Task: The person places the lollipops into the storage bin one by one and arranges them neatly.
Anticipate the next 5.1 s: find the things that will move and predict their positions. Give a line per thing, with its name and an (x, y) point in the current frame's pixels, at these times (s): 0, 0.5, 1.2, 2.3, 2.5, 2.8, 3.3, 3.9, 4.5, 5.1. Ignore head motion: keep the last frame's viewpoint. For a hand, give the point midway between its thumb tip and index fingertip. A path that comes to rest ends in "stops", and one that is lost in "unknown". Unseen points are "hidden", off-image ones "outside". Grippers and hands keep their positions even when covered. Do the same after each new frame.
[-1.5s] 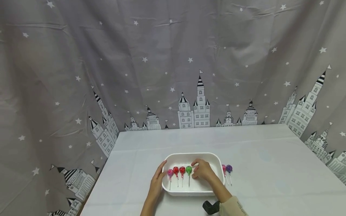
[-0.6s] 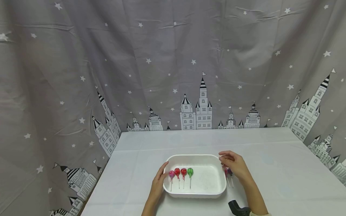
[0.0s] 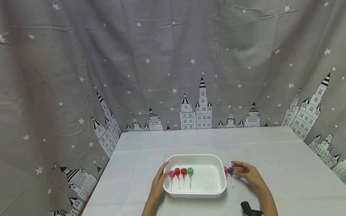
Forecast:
purple lollipop: (231, 172) (231, 172) (234, 173) (207, 159) (201, 161) (196, 164) (197, 169) stops
right hand: (225, 166) (224, 169) (226, 171) (201, 158) (195, 160) (190, 162) (190, 168) (191, 171) (191, 170) (193, 163)

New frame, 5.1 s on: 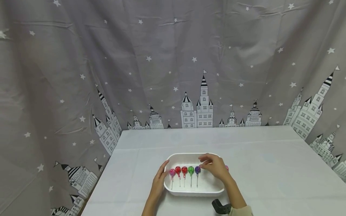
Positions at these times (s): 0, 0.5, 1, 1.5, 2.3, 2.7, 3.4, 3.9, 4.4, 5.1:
pink lollipop: (227, 168) (227, 168) (227, 168) (227, 169) (228, 169) (230, 164) (208, 160) (202, 164) (203, 166) (203, 169)
right hand: (193, 162) (213, 153) (220, 161) (218, 167) (220, 168) (223, 162) (201, 158) (194, 163) (195, 165) (197, 168)

